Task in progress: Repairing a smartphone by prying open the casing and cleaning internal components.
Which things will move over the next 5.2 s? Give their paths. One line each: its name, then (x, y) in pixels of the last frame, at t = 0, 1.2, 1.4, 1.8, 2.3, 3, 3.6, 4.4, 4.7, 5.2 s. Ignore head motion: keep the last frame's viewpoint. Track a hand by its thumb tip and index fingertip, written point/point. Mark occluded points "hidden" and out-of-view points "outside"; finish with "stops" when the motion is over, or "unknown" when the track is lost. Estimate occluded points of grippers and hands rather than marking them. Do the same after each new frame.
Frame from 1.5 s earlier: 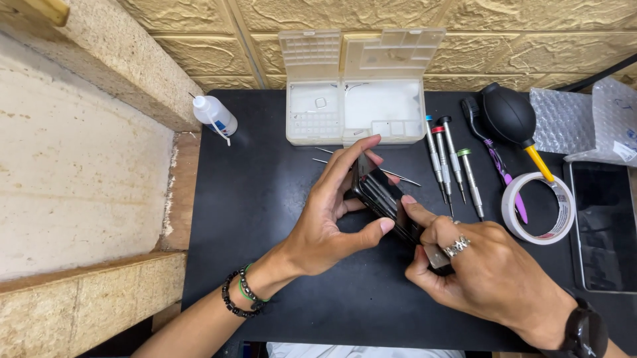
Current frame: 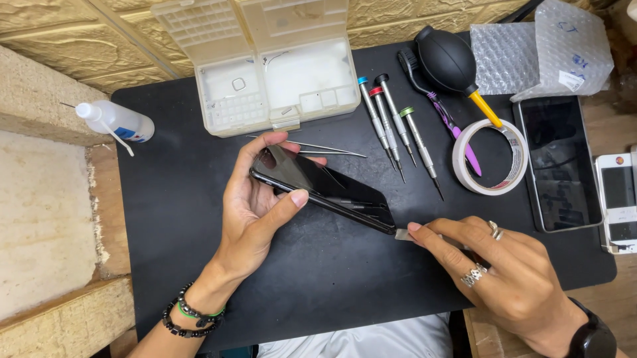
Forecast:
black smartphone: (323, 189) (331, 214) (347, 215) (321, 244) (289, 271) (289, 282) (309, 287) (316, 286) (300, 260) (317, 280)
thin flat metal pry tool: (406, 236) (423, 225) (448, 201) (371, 212) (356, 249) (330, 280) (344, 285) (346, 283) (336, 261) (352, 275)
left hand: (303, 193)/(285, 137) (316, 217)/(295, 194) (332, 241)/(290, 207) (336, 263)/(333, 235) (189, 316)/(354, 256) (229, 306)/(352, 275) (255, 314)/(362, 275) (269, 312)/(366, 273) (251, 273)/(356, 240) (266, 304)/(363, 265)
right hand: (428, 230)/(413, 224) (416, 233)/(409, 218) (437, 204)/(428, 183) (376, 225)/(365, 205) (361, 256)/(358, 245) (340, 272)/(329, 264) (361, 294)/(341, 277) (360, 284)/(341, 278) (354, 249)/(335, 253) (377, 270)/(348, 263)

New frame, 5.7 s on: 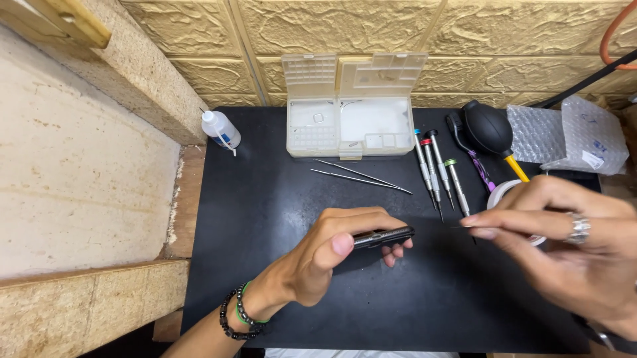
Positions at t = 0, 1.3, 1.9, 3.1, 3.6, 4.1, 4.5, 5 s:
black smartphone: (378, 239) (375, 231) (348, 230) (372, 236) (371, 236) (377, 243) (372, 238) (378, 232)
thin flat metal pry tool: (464, 228) (413, 226) (408, 212) (420, 242) hidden hidden hidden (446, 260)
left hand: (348, 232)/(407, 247) (420, 239)/(399, 223) (386, 217)/(372, 219) (358, 240)/(337, 229) (341, 237)/(329, 226) (358, 234)/(364, 243) (400, 241)/(403, 244) (407, 232)/(409, 228)
right hand: (475, 226)/(467, 212) (424, 227)/(417, 213) (419, 215)/(417, 203) (413, 252)/(408, 241) (424, 250)/(411, 238) (432, 253)/(405, 242) (431, 250)/(404, 242) (406, 257)/(409, 239)

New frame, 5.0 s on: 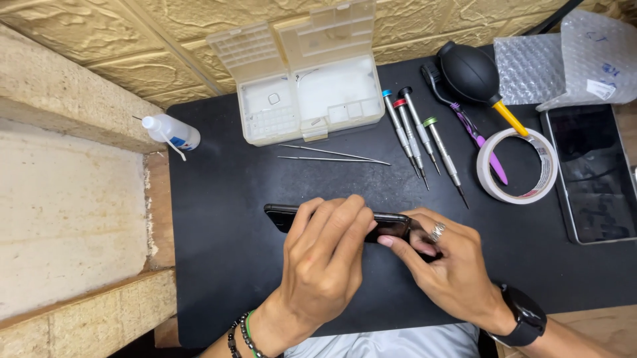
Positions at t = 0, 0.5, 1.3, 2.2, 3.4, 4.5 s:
black smartphone: (343, 221) (361, 222) (424, 239) (427, 240) (418, 238) (406, 237)
thin flat metal pry tool: (426, 238) (470, 239) (484, 209) (487, 233) (425, 208) (402, 205)
left hand: (366, 221)/(369, 216) (398, 242)/(405, 235) (375, 229)/(389, 228) (385, 236)/(399, 231) (376, 230)/(390, 225) (358, 227)/(367, 220)
right hand: (383, 240)/(384, 220) (417, 231)/(425, 224) (455, 200)/(426, 204) (451, 209)/(436, 218) (446, 210)/(390, 212) (426, 212)/(371, 208)

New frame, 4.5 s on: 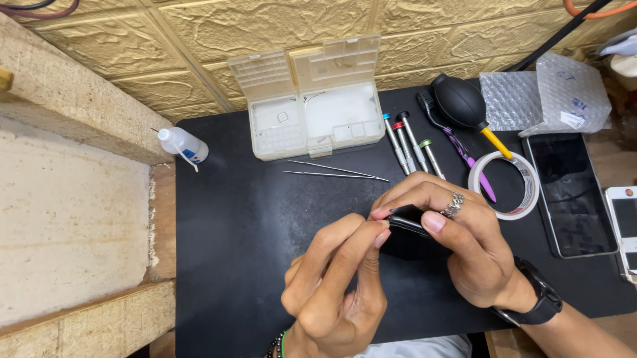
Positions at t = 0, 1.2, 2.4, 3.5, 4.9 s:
thin flat metal pry tool: (408, 212) (403, 211) (403, 214) (398, 216) (403, 192)
left hand: (372, 230)/(379, 223) (375, 226)/(384, 225) (371, 235)/(384, 229) (371, 231)/(384, 222) (366, 231)/(396, 212)
right hand: (431, 217)/(379, 216) (425, 216)/(381, 217) (422, 221)/(377, 220) (417, 216)/(379, 221) (422, 191)/(376, 204)

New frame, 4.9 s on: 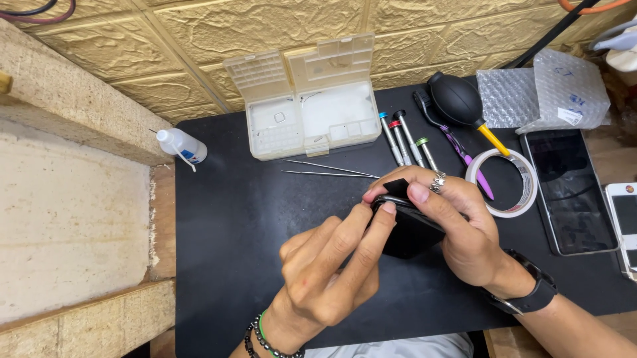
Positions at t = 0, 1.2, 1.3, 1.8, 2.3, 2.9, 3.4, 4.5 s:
black smartphone: (408, 229) (417, 234) (407, 239) (381, 258) (384, 255) (386, 251) (392, 251) (402, 258)
thin flat metal pry tool: (396, 187) hidden hidden (412, 233) (409, 236) (400, 238) (411, 230) (417, 244)
left hand: (357, 225)/(388, 206) (436, 271)/(412, 225) (428, 273)/(407, 248) (348, 245)/(408, 273) (358, 249)/(406, 271) (356, 247)/(429, 212) (370, 243)/(423, 217) (384, 247)/(432, 232)
right hand: (415, 185)/(370, 199) (444, 180)/(413, 189) (443, 182)/(423, 178) (436, 226)/(429, 224) (434, 221)/(414, 219) (441, 244)/(409, 237) (425, 230)/(410, 215) (432, 240)/(419, 228)

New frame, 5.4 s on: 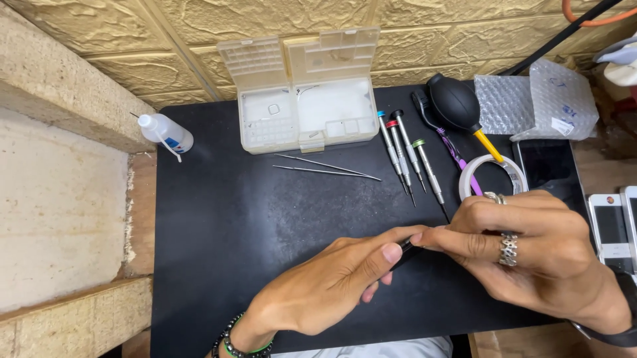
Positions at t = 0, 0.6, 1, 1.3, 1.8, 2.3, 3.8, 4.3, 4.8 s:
black smartphone: (406, 253) (405, 255) (413, 256) (416, 257) (410, 253) (408, 260) (403, 269) (404, 259) (400, 258)
thin flat metal pry tool: (418, 246) (419, 246) (438, 246) (433, 259) hidden hidden (415, 244) (421, 241) (428, 240)
left hand: (395, 245)/(429, 230) (390, 248)/(430, 243) (397, 264)/(432, 236) (401, 263)/(440, 241) (397, 258)/(437, 237) (401, 259)/(431, 249) (396, 248)/(429, 262) (398, 242)/(437, 243) (391, 241)/(433, 233)
right hand: (437, 240)/(419, 233) (436, 246)/(422, 234) (453, 242)/(445, 227) (447, 257)/(441, 245) (435, 259)/(433, 253) (430, 260)/(417, 245) (425, 242)/(408, 238) (430, 240)/(430, 233) (432, 230)/(441, 227)

